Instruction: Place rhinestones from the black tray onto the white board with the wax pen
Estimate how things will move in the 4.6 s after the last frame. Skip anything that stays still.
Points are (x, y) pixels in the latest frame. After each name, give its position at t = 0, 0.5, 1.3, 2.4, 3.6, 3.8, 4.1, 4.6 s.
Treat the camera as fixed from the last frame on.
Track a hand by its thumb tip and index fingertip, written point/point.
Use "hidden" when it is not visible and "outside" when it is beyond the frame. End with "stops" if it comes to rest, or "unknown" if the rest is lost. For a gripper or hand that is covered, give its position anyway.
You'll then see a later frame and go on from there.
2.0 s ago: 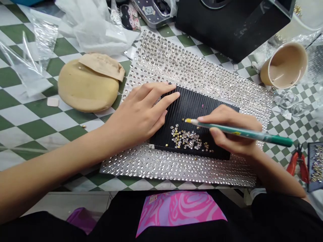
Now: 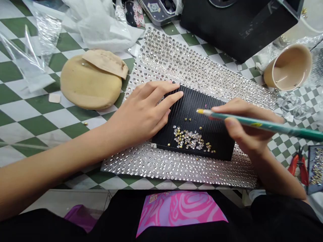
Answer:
green wax pen with yellow tip: (258, 124) (263, 94) (246, 141) (255, 97) (246, 144) (265, 118) (263, 101) (262, 102)
right hand: (219, 120)/(211, 112) (233, 89)/(227, 89) (211, 136)/(198, 138) (227, 91)/(221, 89) (211, 137)/(197, 138) (233, 108)/(226, 104) (232, 92)/(226, 91) (231, 95)/(225, 94)

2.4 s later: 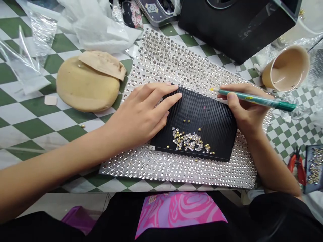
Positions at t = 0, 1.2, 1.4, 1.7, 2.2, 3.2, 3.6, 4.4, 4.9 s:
green wax pen with yellow tip: (253, 99) (244, 147) (263, 120) (261, 103) (260, 104) (244, 148) (295, 118) (265, 108) (256, 146)
right hand: (226, 92)/(219, 91) (209, 139)/(196, 141) (232, 110)/(224, 106) (231, 93)/(224, 93) (229, 97)/(224, 96) (213, 140)/(205, 145) (256, 106)/(253, 100) (238, 99)/(229, 99) (219, 141)/(210, 147)

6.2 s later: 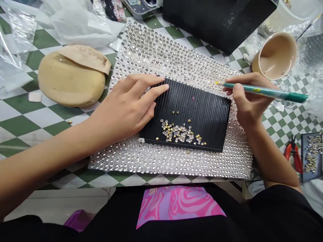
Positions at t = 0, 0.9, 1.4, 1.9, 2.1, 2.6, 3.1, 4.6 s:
green wax pen with yellow tip: (261, 91) (240, 130) (250, 87) (251, 88) (271, 98) (229, 138) (243, 125) (280, 97)
left hand: (152, 101)/(167, 88) (152, 101)/(168, 87) (150, 104)/(173, 87) (150, 105)/(176, 85) (149, 106)/(176, 86) (151, 105)/(173, 88) (151, 104)/(172, 88) (151, 103)/(170, 88)
right hand: (233, 83)/(225, 83) (208, 130)/(198, 134) (225, 81)/(219, 80) (227, 82)/(220, 80) (231, 92)/(227, 83) (201, 135)/(191, 138) (211, 125)/(201, 126) (246, 93)/(238, 88)

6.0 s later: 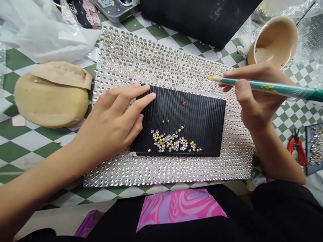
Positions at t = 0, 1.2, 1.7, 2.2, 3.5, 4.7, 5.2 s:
green wax pen with yellow tip: (267, 87) (278, 87) (288, 103) (271, 114) (242, 148) (267, 153) (313, 146)
black grooved rhinestone tray: (181, 122) (181, 122) (181, 122) (181, 122) (180, 124) (212, 123) (221, 124)
left hand: (138, 116)/(156, 93) (138, 117)/(157, 89) (137, 118)/(158, 89) (139, 115)/(158, 87) (131, 138)/(141, 114) (175, 137)/(185, 110) (180, 136)/(192, 112)
right hand: (234, 80)/(225, 74) (243, 83)/(242, 73) (263, 98)/(268, 88) (250, 107)/(252, 98) (226, 142)/(226, 137) (245, 148)/(252, 137) (295, 141)/(301, 121)

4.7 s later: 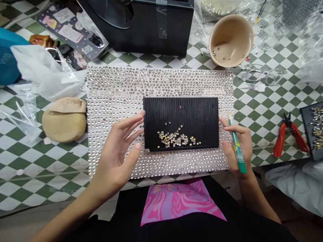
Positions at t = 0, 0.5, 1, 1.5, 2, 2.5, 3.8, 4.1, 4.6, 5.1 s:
green wax pen with yellow tip: (236, 143) (265, 132) (214, 121) (210, 132) (211, 132) (210, 133) (231, 109) (231, 109) (234, 106) (211, 131)
black grooved rhinestone tray: (181, 123) (189, 123) stops
left hand: (140, 140)/(143, 118) (151, 138)/(157, 117) (156, 136)/(171, 120) stops
right hand: (219, 141)/(222, 130) (253, 129)/(252, 110) (190, 121)/(188, 123) (191, 129)/(184, 132) (191, 129)/(186, 132) (190, 130)/(184, 132) (215, 99)/(207, 99) (215, 99)/(208, 98) (215, 96)/(211, 94) (189, 129)/(182, 128)

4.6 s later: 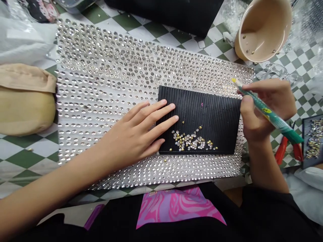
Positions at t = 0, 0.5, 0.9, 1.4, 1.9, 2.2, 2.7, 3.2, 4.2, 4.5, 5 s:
green wax pen with yellow tip: (267, 111) (235, 138) (227, 138) (246, 131) (276, 101) (272, 100) (275, 101) (253, 147) (275, 105) (269, 104) (266, 145)
right hand: (242, 95)/(238, 91) (202, 131)/(198, 130) (198, 132)/(193, 131) (210, 123)/(210, 118) (242, 93)/(242, 89) (240, 94)/(240, 90) (242, 91)/(241, 87) (218, 138)/(211, 142) (245, 96)/(242, 91) (241, 95)/(236, 91) (224, 131)/(220, 135)

